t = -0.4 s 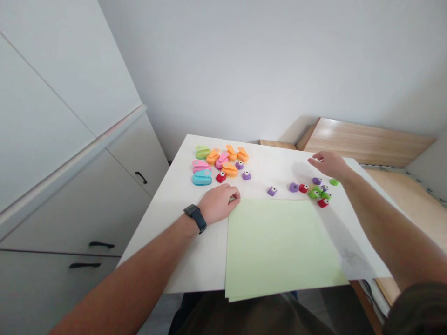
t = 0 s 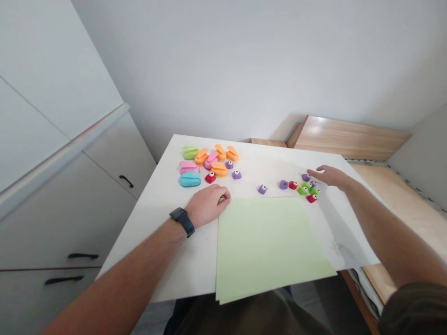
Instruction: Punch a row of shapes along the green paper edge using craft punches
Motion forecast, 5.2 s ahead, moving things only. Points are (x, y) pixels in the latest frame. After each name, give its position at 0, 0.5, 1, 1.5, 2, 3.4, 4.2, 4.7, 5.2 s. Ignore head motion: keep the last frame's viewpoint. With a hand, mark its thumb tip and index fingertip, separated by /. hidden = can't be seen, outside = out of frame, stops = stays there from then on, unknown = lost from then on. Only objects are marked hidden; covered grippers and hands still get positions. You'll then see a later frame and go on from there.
small purple craft punch: (306, 177) (305, 175) (277, 165) (235, 167) stops
small green craft punches: (304, 189) (304, 189) (304, 189) (304, 189) (304, 189) (305, 188) (311, 190) stops
right hand: (309, 172)/(317, 172) (305, 175)/(308, 174) (279, 164)/(281, 162) (244, 163)/(243, 154) (297, 176)/(300, 170) (300, 191)/(304, 185) (304, 189)/(307, 187) stops

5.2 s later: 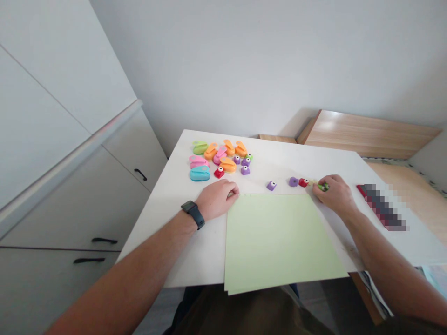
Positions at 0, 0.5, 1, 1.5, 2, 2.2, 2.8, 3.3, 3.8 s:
small green craft punches: (324, 186) (325, 187) (321, 187) (328, 185) (298, 175) (286, 171) (251, 160) (251, 164) (252, 164)
small red craft punch: (325, 201) (325, 201) (325, 201) (325, 201) (332, 195) (317, 182) (261, 174) stops
right hand: (317, 185)/(319, 185) (316, 184)/(319, 184) (312, 186)/(317, 185) (320, 181)/(325, 185) (326, 170)/(329, 177) (308, 157)/(312, 163) (245, 159)/(252, 161) (260, 164)/(261, 161) (251, 168)/(248, 162)

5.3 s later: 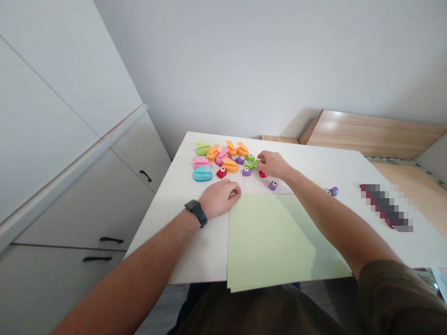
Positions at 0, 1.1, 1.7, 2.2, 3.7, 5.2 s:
small green craft punch: (323, 194) (323, 194) (323, 194) (323, 194) (273, 164) (258, 164)
small purple craft punch: (333, 191) (333, 191) (333, 191) (333, 191) (281, 161) (258, 157)
right hand: (260, 164)/(259, 159) (262, 160)/(258, 159) (260, 165)/(260, 161) (301, 159)/(300, 158) (273, 167)/(276, 162) (284, 164)/(285, 160)

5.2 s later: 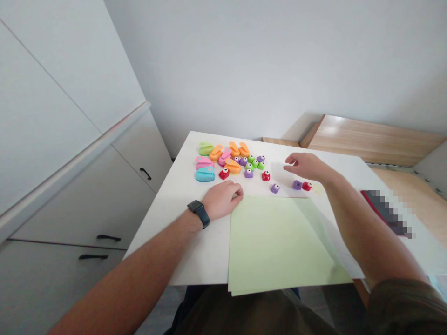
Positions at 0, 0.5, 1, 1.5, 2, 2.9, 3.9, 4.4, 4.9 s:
small purple craft punch: (297, 184) (297, 182) (277, 168) (273, 169) stops
small red craft punch: (307, 186) (307, 186) (307, 186) (307, 186) (306, 184) (257, 173) stops
small purple craft punch: (275, 188) (275, 188) (275, 188) (275, 188) (275, 188) (275, 187) (261, 179) stops
left hand: (242, 196)/(241, 197) (241, 196)/(241, 198) (242, 196)/(241, 197) (242, 197)/(241, 197) (241, 196)/(241, 198) (242, 196)/(241, 198) (247, 205)/(242, 197) stops
right hand: (287, 167)/(288, 163) (297, 184)/(295, 180) (277, 169)/(278, 164) (285, 173)/(286, 165) (308, 184)/(304, 182) (274, 191)/(270, 179) (312, 208)/(312, 203) (280, 196)/(279, 180) (303, 199)/(303, 186)

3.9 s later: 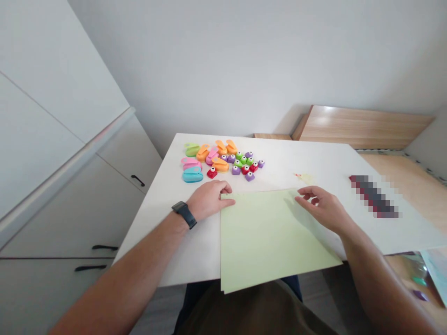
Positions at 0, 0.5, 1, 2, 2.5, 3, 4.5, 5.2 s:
right hand: (299, 198)/(300, 193) (268, 190)/(267, 174) (291, 190)/(292, 178) (302, 182)/(303, 177) (300, 182)/(307, 171) (298, 183)/(304, 170) (303, 184)/(307, 178) (307, 181)/(312, 171)

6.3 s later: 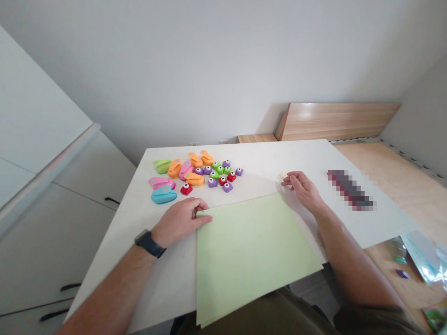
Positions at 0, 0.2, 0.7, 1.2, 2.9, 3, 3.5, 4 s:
light green paper sheets: (251, 249) (251, 249) (251, 249) (251, 249) (250, 194) (250, 196) stops
left hand: (210, 217)/(205, 213) (210, 217)/(205, 213) (211, 218)/(204, 214) (211, 218)/(203, 215) (182, 209)/(179, 194) (190, 209)/(186, 194) (193, 211)/(189, 191) (195, 213)/(196, 198)
right hand: (292, 177)/(288, 176) (297, 175)/(293, 173) (296, 175)/(293, 173) (294, 175)/(290, 175) (305, 200)/(302, 183) (300, 201)/(295, 186) stops

